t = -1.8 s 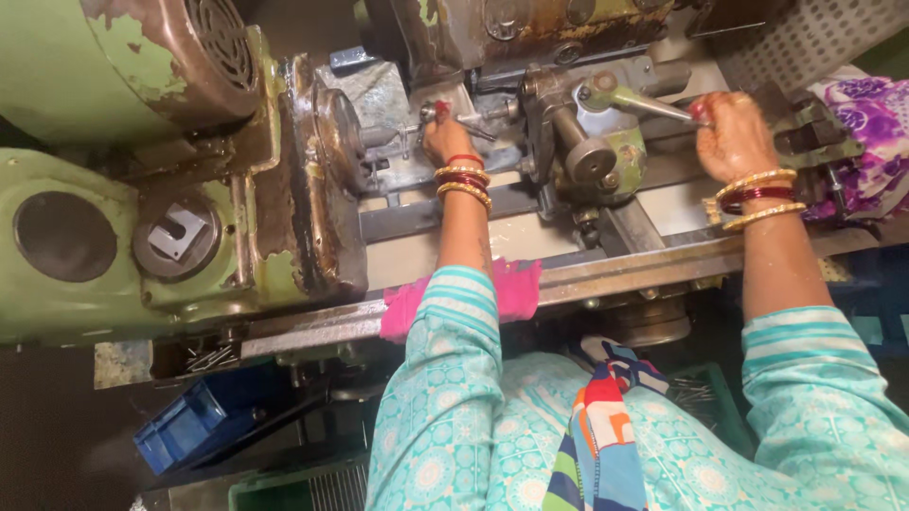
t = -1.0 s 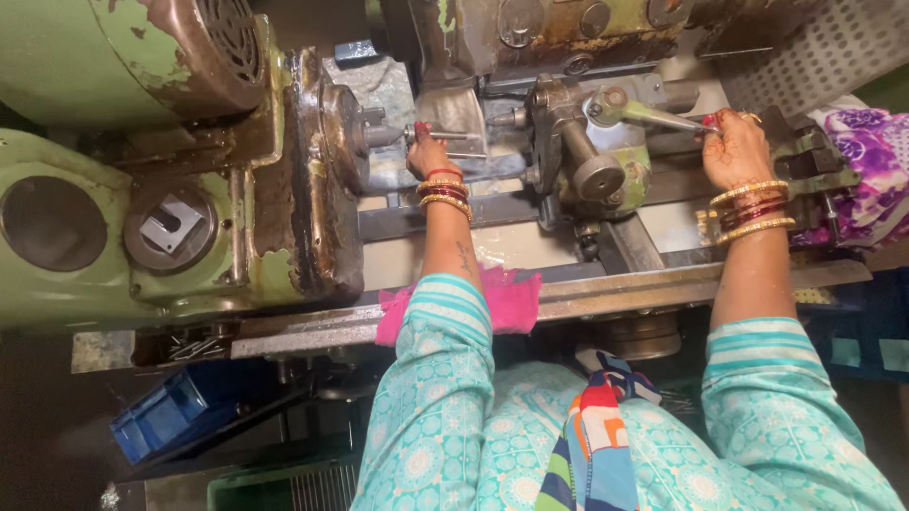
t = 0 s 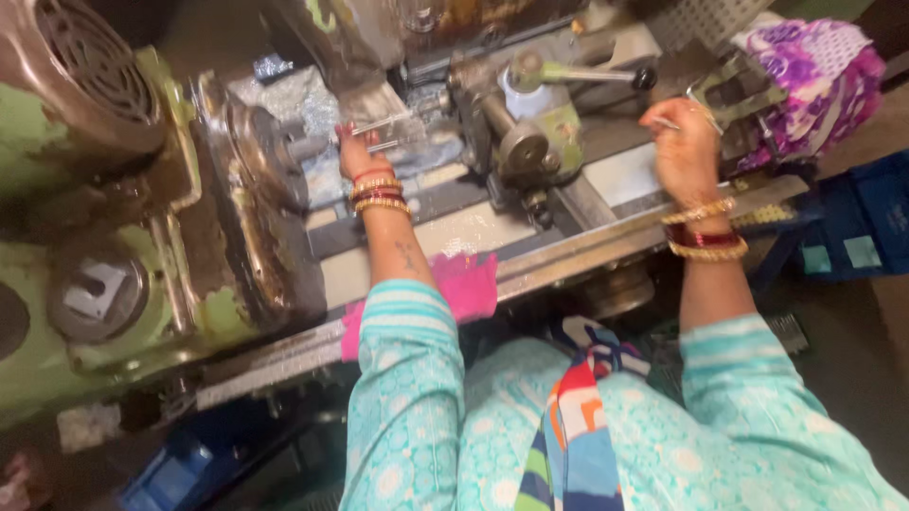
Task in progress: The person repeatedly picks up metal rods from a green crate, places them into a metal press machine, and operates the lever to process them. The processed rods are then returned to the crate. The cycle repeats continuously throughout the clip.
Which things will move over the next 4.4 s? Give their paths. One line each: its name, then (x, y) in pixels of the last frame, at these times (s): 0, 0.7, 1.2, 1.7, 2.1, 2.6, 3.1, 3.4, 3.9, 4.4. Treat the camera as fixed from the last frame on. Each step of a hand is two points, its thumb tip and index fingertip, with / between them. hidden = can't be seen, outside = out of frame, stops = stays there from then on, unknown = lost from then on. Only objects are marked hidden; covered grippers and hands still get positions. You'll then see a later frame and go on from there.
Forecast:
steel rod: (375, 146) (408, 201) (245, 482) (303, 498) outside outside outside outside outside (360, 485)
metal ring clamp with pin: hidden (378, 187) (257, 467) (309, 479) (296, 486) (268, 494) outside outside (270, 430) (320, 377)
metal ring clamp with pin: (342, 133) (352, 150) hidden hidden hidden hidden hidden hidden hidden hidden
small metal hex key: (665, 124) hidden hidden (317, 454) (297, 463) (273, 474) hidden hidden hidden hidden
left hand: (345, 129)/(356, 126) (440, 203)/(395, 182) (255, 463)/(238, 477) (317, 473)/(293, 478) (298, 485)/(277, 481) (273, 487)/(244, 495) outside outside outside/(285, 507) (358, 471)/(360, 463)
right hand: (680, 138)/(658, 134) (711, 231)/(710, 222) (489, 356)/(479, 351) (322, 450)/(327, 456) (309, 486)/(327, 491) (270, 463)/(281, 470) (277, 509)/outside outside (276, 431)/(280, 431) (338, 376)/(346, 375)

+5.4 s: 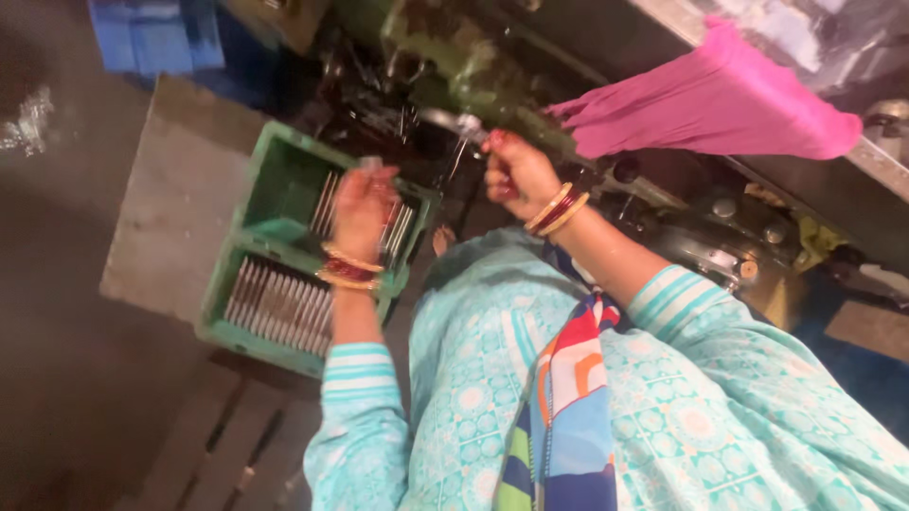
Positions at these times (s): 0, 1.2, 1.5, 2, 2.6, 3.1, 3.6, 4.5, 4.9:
steel rod: (369, 176) (454, 177) (457, 175) (468, 219) (300, 18) (442, 201) (560, 196) (733, 138) (738, 138)
metal ring clamp with pin: (470, 128) (503, 205) (501, 208) (509, 260) (305, 10) (451, 201) (571, 206) (747, 157) (752, 158)
small metal hex key: hidden hidden hidden hidden hidden (663, 218) (877, 186) outside outside
left hand: (380, 175)/(380, 164) (530, 185)/(504, 187) (537, 184)/(507, 189) (548, 241)/(530, 245) outside/(320, 18) (482, 191)/(448, 202) (599, 198)/(572, 203) (779, 137)/(749, 142) (783, 139)/(754, 142)
right hand: (497, 139)/(495, 149) (521, 193)/(495, 210) (524, 189)/(516, 219) (511, 224)/(504, 262) (547, 168)/(529, 182) (653, 221)/(647, 217) (859, 193)/(863, 183) outside outside

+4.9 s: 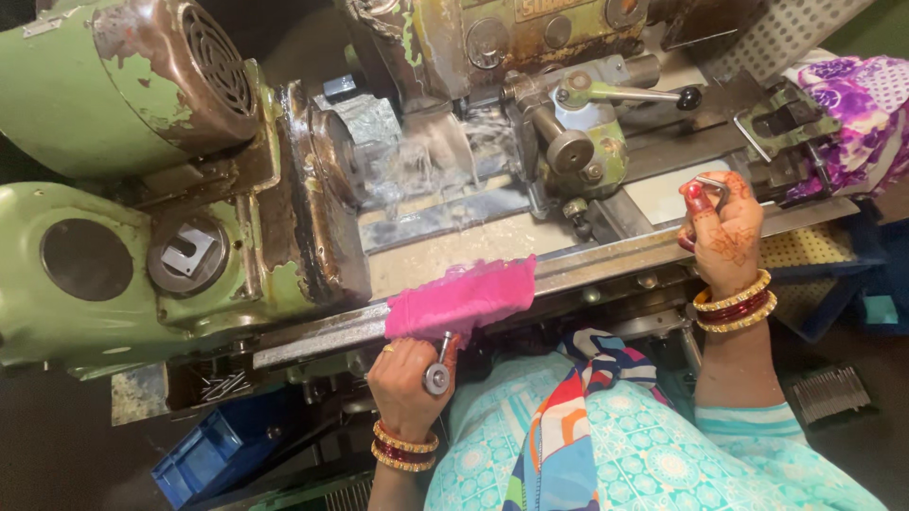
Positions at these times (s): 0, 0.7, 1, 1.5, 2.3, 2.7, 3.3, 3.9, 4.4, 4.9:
machine lever with black knob: (632, 94) (632, 94) (632, 94) (614, 92) (612, 92) (612, 91) (612, 93) (611, 93) (608, 94) (601, 96)
steel rod: hidden (418, 136) (418, 136) (441, 124) (438, 120) (436, 120) (438, 120) (437, 121) (436, 122) (422, 153)
steel rod: (415, 378) (403, 289) (443, 167) (460, 144) (453, 133) (452, 133) (450, 132) (447, 133) (445, 135) (421, 125)
metal ring clamp with pin: (438, 378) (427, 293) (402, 131) (418, 130) (411, 117) (410, 117) (408, 115) (408, 117) (408, 120) (382, 126)
small metal hex key: (709, 183) (711, 98) (711, 27) (659, 103) (657, 108) (660, 106) (659, 110) (659, 107) (661, 102) (663, 97)
left hand: (454, 340)/(429, 368) (470, 253)/(434, 271) (430, 103)/(435, 115) (428, 128)/(437, 131) (426, 122)/(434, 126) (425, 125)/(431, 126) (425, 123)/(435, 129) (425, 123)/(435, 131) (431, 125)/(436, 132) (400, 128)/(407, 134)
right hand: (691, 190)/(692, 190) (706, 114)/(714, 123) (712, 41)/(710, 25) (664, 103)/(661, 87) (664, 109)/(654, 99) (666, 100)/(656, 101) (664, 108)/(655, 101) (666, 111)/(655, 100) (665, 115)/(656, 99) (651, 117)/(644, 116)

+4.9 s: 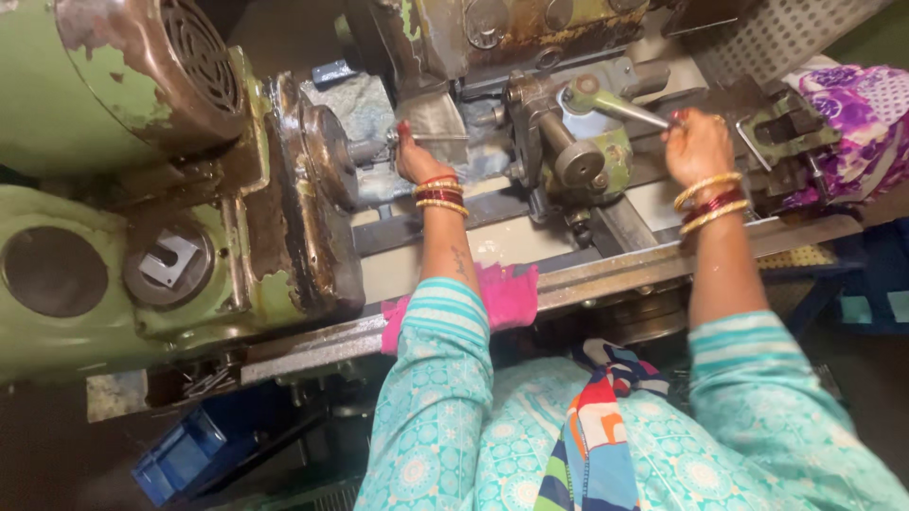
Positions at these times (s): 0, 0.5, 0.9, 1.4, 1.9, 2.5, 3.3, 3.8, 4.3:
machine lever with black knob: (631, 111) (642, 107) (644, 113) (634, 125) (653, 106) (653, 106) hidden hidden hidden
steel rod: (433, 162) (444, 168) (447, 163) (439, 163) (427, 165) (354, 264) (331, 444) (297, 501) outside
metal ring clamp with pin: hidden hidden hidden hidden hidden (368, 254) (328, 441) (302, 503) outside
left hand: (404, 126)/(411, 132) (406, 137)/(416, 142) (407, 136)/(414, 135) (397, 131)/(409, 134) (413, 126)/(416, 141) (386, 275)/(343, 263) (340, 426)/(314, 428) (324, 489)/(305, 490) outside
right hand: (677, 131)/(669, 128) (701, 109)/(691, 107) (700, 114)/(689, 108) (677, 146)/(678, 134) unknown

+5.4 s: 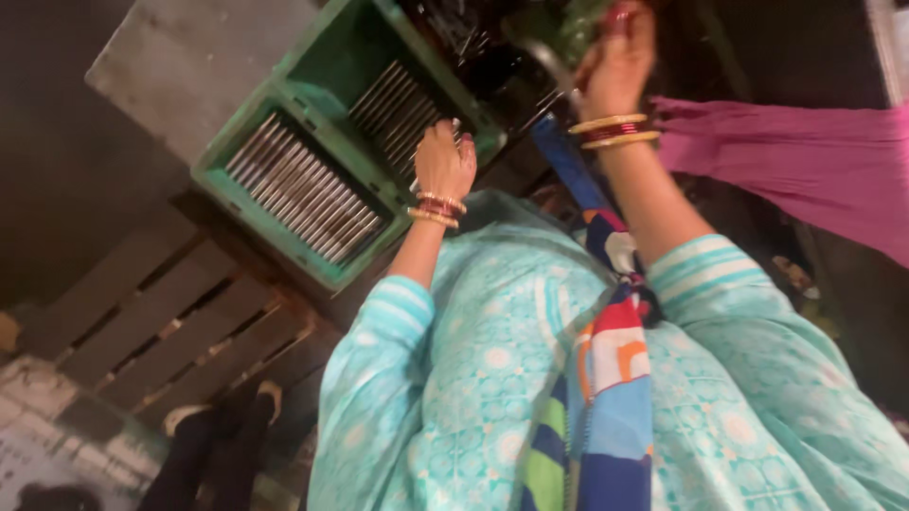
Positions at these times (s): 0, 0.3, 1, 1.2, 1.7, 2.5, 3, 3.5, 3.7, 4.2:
steel rod: hidden hidden (246, 143) (242, 139) (376, 121) (619, 138) (673, 54) (700, 120) (748, 92) (771, 91)
metal ring clamp with pin: (615, 67) (644, 56) (632, 38) (631, 42) (598, 44) (654, 71) (683, 100) (651, 190) (718, 176) (773, 123)
left hand: (473, 140)/(454, 133) (441, 155)/(432, 154) (277, 181)/(258, 165) (274, 174)/(261, 162) (346, 59)/(356, 71) (666, 89)/(665, 59) (732, 101)/(715, 84) (720, 193)/(719, 173) (762, 185)/(755, 168) (809, 120)/(776, 118)
right hand: (614, 21)/(614, 19) (665, 71)/(660, 74) (653, 63)/(649, 68) (650, 64)/(645, 66) (623, 62)/(614, 71) (696, 87)/(692, 88) (681, 119)/(661, 113) (644, 179)/(607, 212) (722, 157)/(675, 173) outside

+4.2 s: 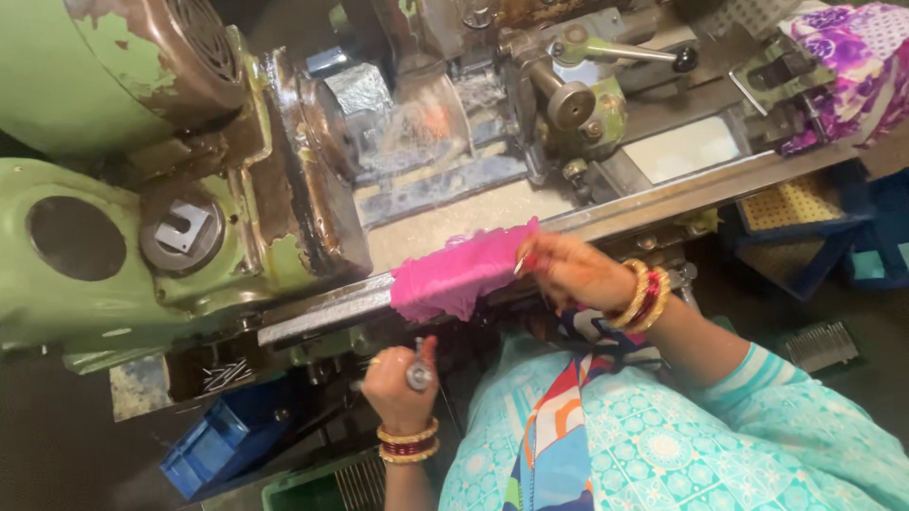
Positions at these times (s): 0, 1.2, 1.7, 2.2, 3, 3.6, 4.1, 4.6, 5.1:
machine lever with black knob: (631, 51) (631, 51) (631, 51) (631, 51) (631, 51) (631, 51) (619, 45) stops
steel rod: (395, 379) (419, 363) (417, 365) (423, 364) (430, 359) (434, 138) (462, 116) stops
metal ring clamp with pin: (419, 375) (441, 358) (443, 360) (448, 358) (458, 355) (402, 96) (419, 99) stops
small metal hex key: (523, 263) (564, 219) (566, 219) (568, 224) (587, 211) (696, 19) (657, 60) stops
left hand: (434, 341)/(417, 371) (451, 326)/(435, 354) (454, 327)/(437, 355) (459, 326)/(441, 355) (470, 314)/(451, 346) (422, 70)/(422, 87) (432, 90)/(437, 93) (423, 88)/(429, 90) (424, 88)/(431, 90)
right hand: (534, 263)/(526, 272) (563, 232)/(557, 229) (565, 235)/(557, 232) (568, 235)/(561, 231) (582, 222)/(579, 219) (682, 15)/(692, 11) (662, 63)/(662, 58) stops

